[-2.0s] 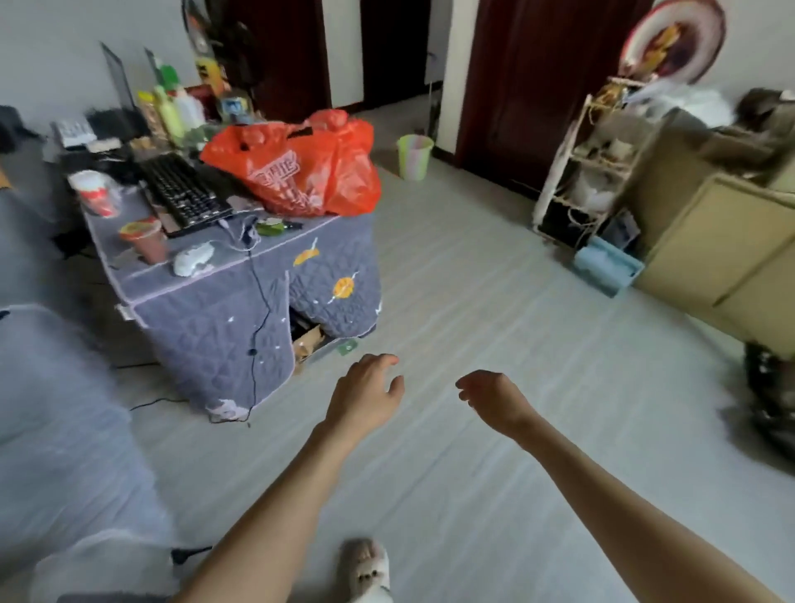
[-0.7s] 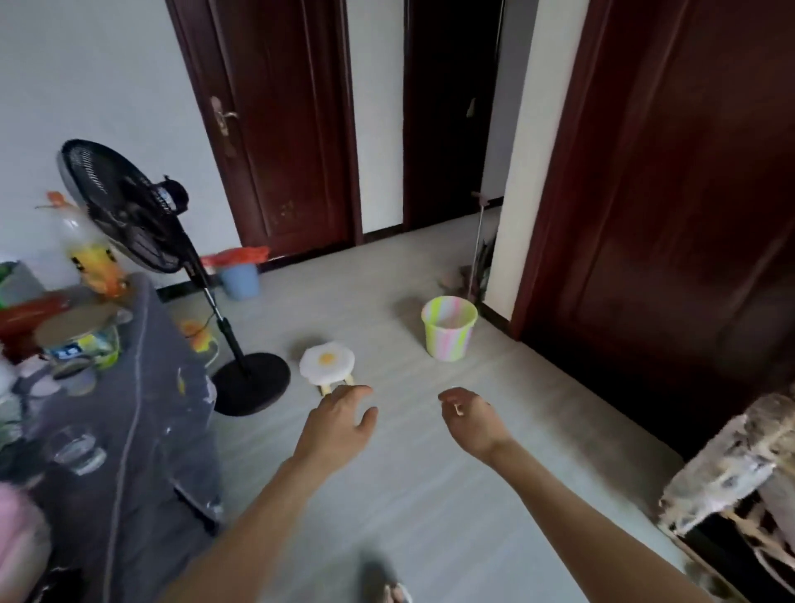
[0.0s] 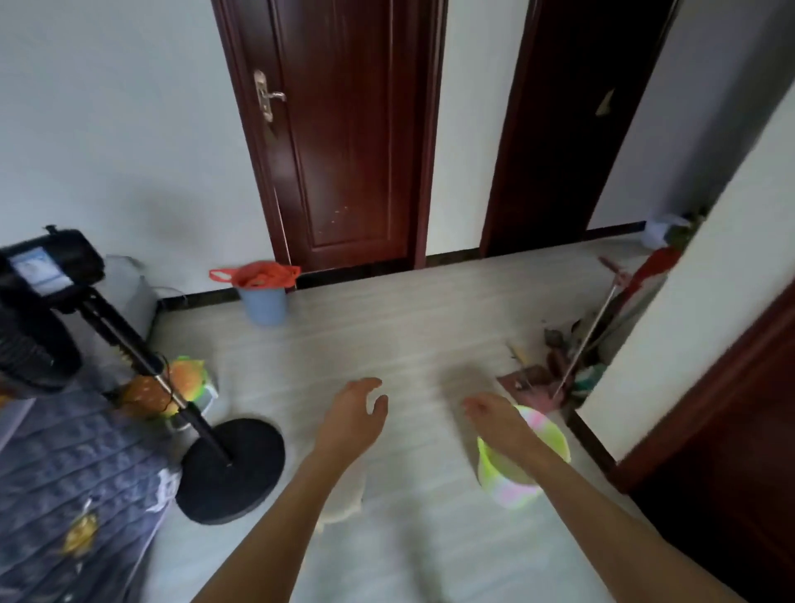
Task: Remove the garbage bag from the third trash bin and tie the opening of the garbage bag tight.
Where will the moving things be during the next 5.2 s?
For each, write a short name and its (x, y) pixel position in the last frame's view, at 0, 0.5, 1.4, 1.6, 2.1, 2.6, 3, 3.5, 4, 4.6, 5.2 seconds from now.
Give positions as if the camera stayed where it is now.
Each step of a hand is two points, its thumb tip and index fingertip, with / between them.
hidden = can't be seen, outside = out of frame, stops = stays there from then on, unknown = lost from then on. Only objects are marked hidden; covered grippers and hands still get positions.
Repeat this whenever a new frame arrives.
red plastic garbage bag: (261, 275) (261, 275) (261, 275) (261, 275) (260, 273) (276, 304) (273, 296) (270, 295) (267, 292) stops
left hand: (384, 396)/(379, 380) (305, 251)/(300, 247) (221, 171)/(222, 172) (216, 178)/(218, 179) (230, 234)/(232, 237) (250, 265)/(247, 272) (247, 269)/(246, 268) (230, 282)/(234, 285) (231, 275)/(230, 274) (228, 262)/(228, 257) (239, 278)/(240, 279)
right hand: (468, 408)/(456, 410) (358, 248)/(354, 255) (263, 178)/(261, 184) (257, 185)/(256, 189) (270, 245)/(276, 248) (285, 271)/(292, 273) (267, 269)/(273, 270) (253, 293)/(256, 289) (260, 277)/(265, 268) (238, 273)/(240, 276) (248, 265)/(247, 267)

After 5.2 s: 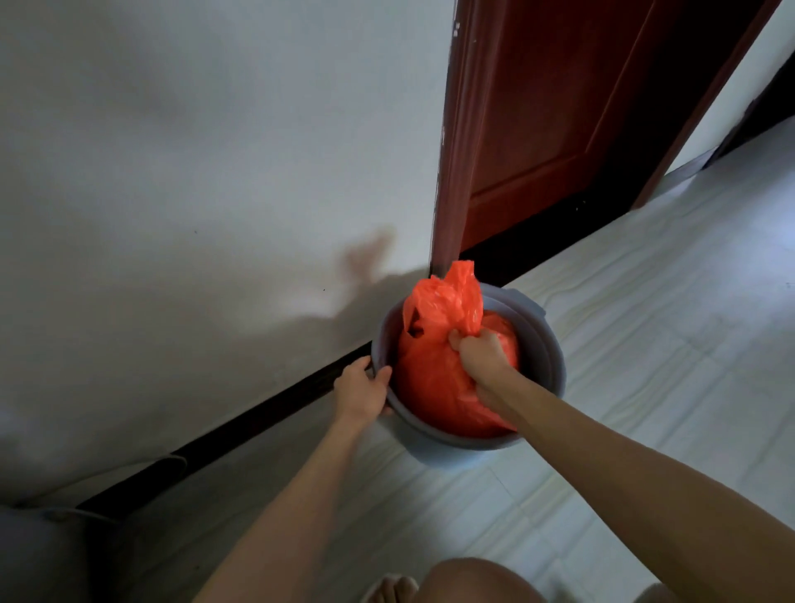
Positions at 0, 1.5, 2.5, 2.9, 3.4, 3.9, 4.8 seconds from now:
red plastic garbage bag: (450, 367) outside outside outside outside outside outside
left hand: (388, 372)/(385, 371) outside outside outside outside outside outside
right hand: (453, 331)/(444, 337) outside outside outside outside outside outside

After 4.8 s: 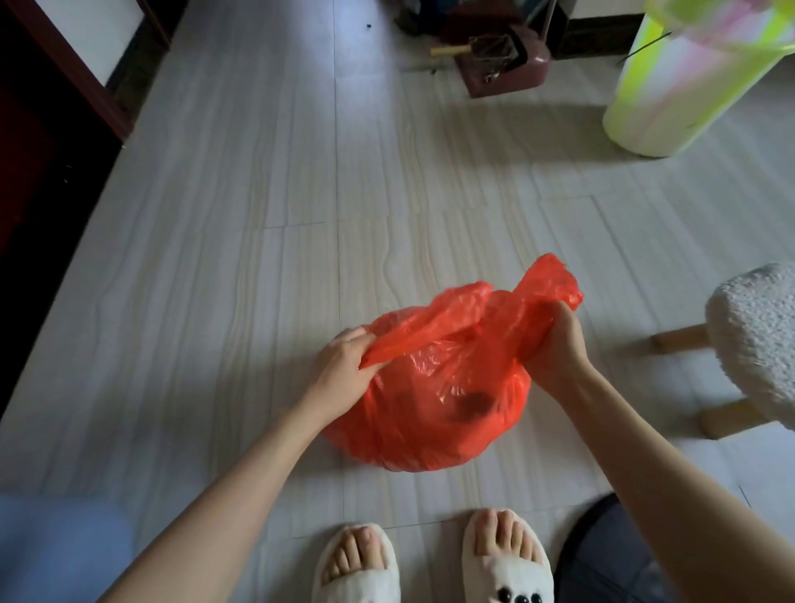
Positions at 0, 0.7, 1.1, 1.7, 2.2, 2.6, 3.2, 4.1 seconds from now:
red plastic garbage bag: (435, 392) (433, 395) (440, 423) (438, 410) (431, 419) (430, 415) (424, 416) (426, 421)
left hand: (394, 352)/(385, 336) (378, 357)/(374, 349) (401, 355)/(411, 359) (394, 329)/(394, 352) (401, 334)/(411, 342) (386, 326)/(399, 337) (449, 331)/(453, 331) (395, 330)/(419, 358)
right hand: (524, 310)/(519, 311) (514, 336)/(498, 315) (514, 339)/(507, 348) (503, 325)/(484, 320) (493, 332)/(478, 339) (491, 323)/(490, 330) (443, 331)/(431, 321) (433, 309)/(419, 315)

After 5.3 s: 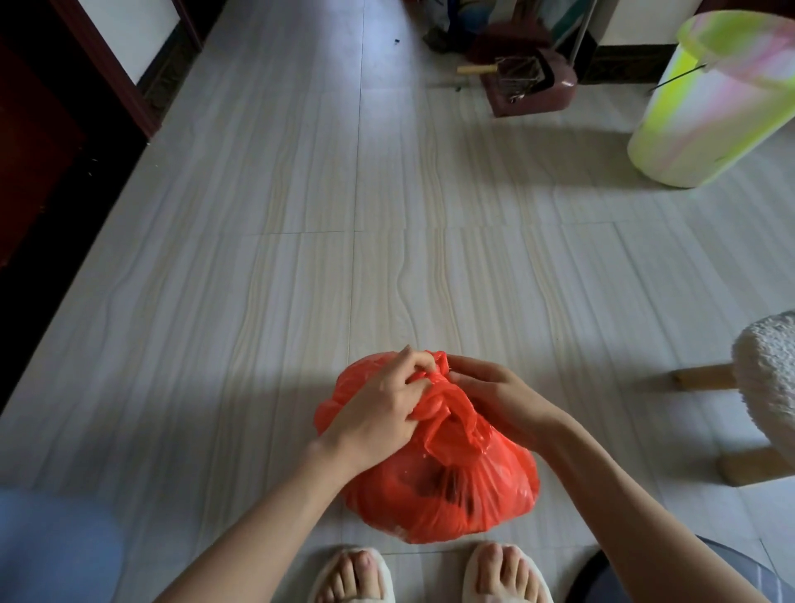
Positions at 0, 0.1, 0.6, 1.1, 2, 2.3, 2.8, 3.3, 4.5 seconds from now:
red plastic garbage bag: (437, 460) (436, 459) (433, 450) (437, 451) (427, 464) (428, 462) (423, 449) (424, 452) (427, 456)
left hand: (449, 390)/(435, 389) (453, 397)/(429, 393) (402, 394)/(418, 392) (385, 414)/(414, 416) (429, 397)/(435, 419) (424, 395)/(429, 401) (423, 407)/(424, 413) (407, 422)/(424, 420) (352, 396)/(392, 433)
right hand: (441, 375)/(420, 366) (440, 374)/(420, 379) (468, 353)/(455, 366) (495, 357)/(478, 362) (464, 344)/(459, 389) (468, 333)/(455, 388) (486, 344)/(459, 372) (511, 321)/(505, 338) (563, 371)/(536, 393)

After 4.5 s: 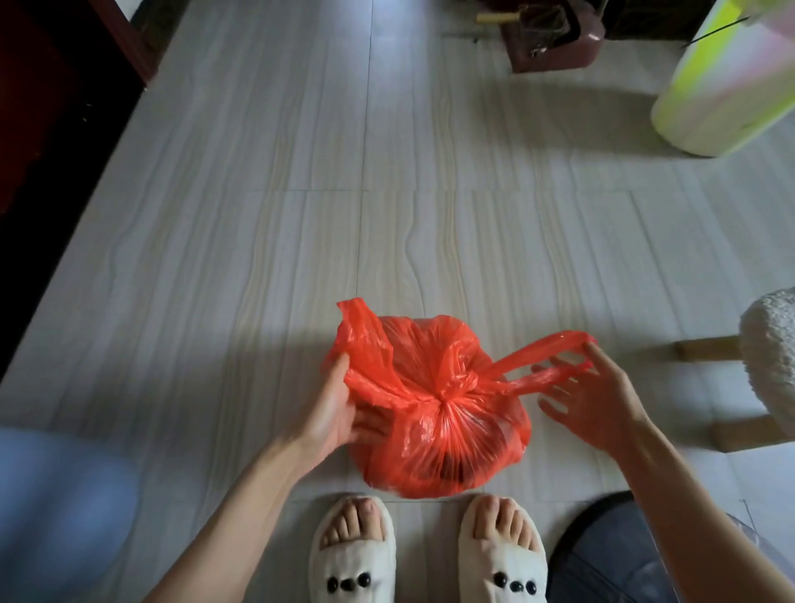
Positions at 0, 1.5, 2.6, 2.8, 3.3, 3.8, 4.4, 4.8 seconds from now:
red plastic garbage bag: (435, 410) (440, 396) (432, 402) (432, 405) (432, 395) (425, 378) (397, 363) (389, 371)
left hand: (363, 350)/(402, 387) (431, 348)/(452, 348) (441, 323)/(429, 373) (449, 324)/(429, 368) (433, 348)/(440, 352) (455, 378)/(447, 373) (378, 339)/(395, 330) (384, 337)/(380, 313)
right hand: (575, 334)/(544, 355) (483, 337)/(485, 344) (484, 320)/(482, 315) (487, 330)/(486, 319) (486, 406)/(491, 396) (471, 321)/(440, 314) (454, 371)/(437, 375) (403, 352)/(386, 348)

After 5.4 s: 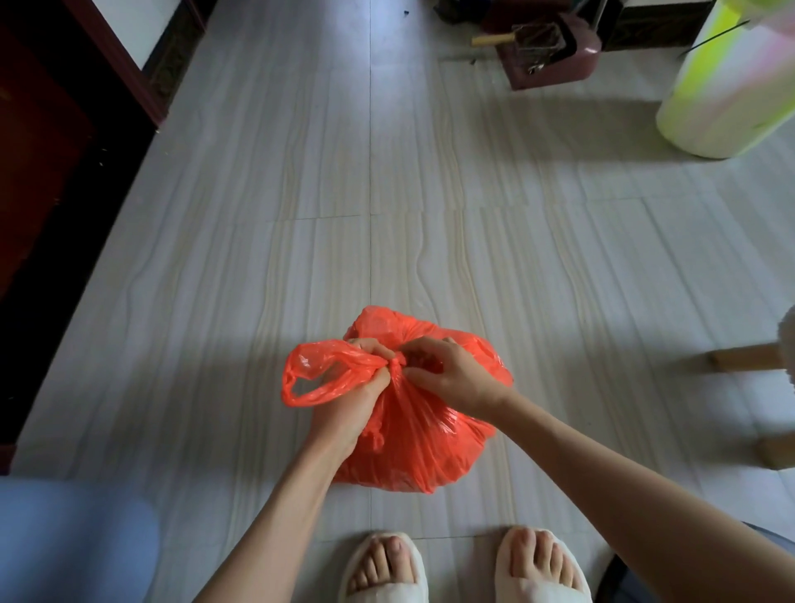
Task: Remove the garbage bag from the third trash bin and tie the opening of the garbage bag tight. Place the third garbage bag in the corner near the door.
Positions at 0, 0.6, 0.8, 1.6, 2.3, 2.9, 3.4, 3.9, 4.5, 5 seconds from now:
red plastic garbage bag: (414, 408) (410, 409) (409, 397) outside hidden hidden hidden hidden hidden hidden
left hand: (394, 365)/(396, 358) (367, 316)/(365, 338) (349, 324)/(346, 336) outside unknown
right hand: (401, 369)/(392, 352) (408, 366)/(417, 367) (415, 367)/(431, 372) outside unknown

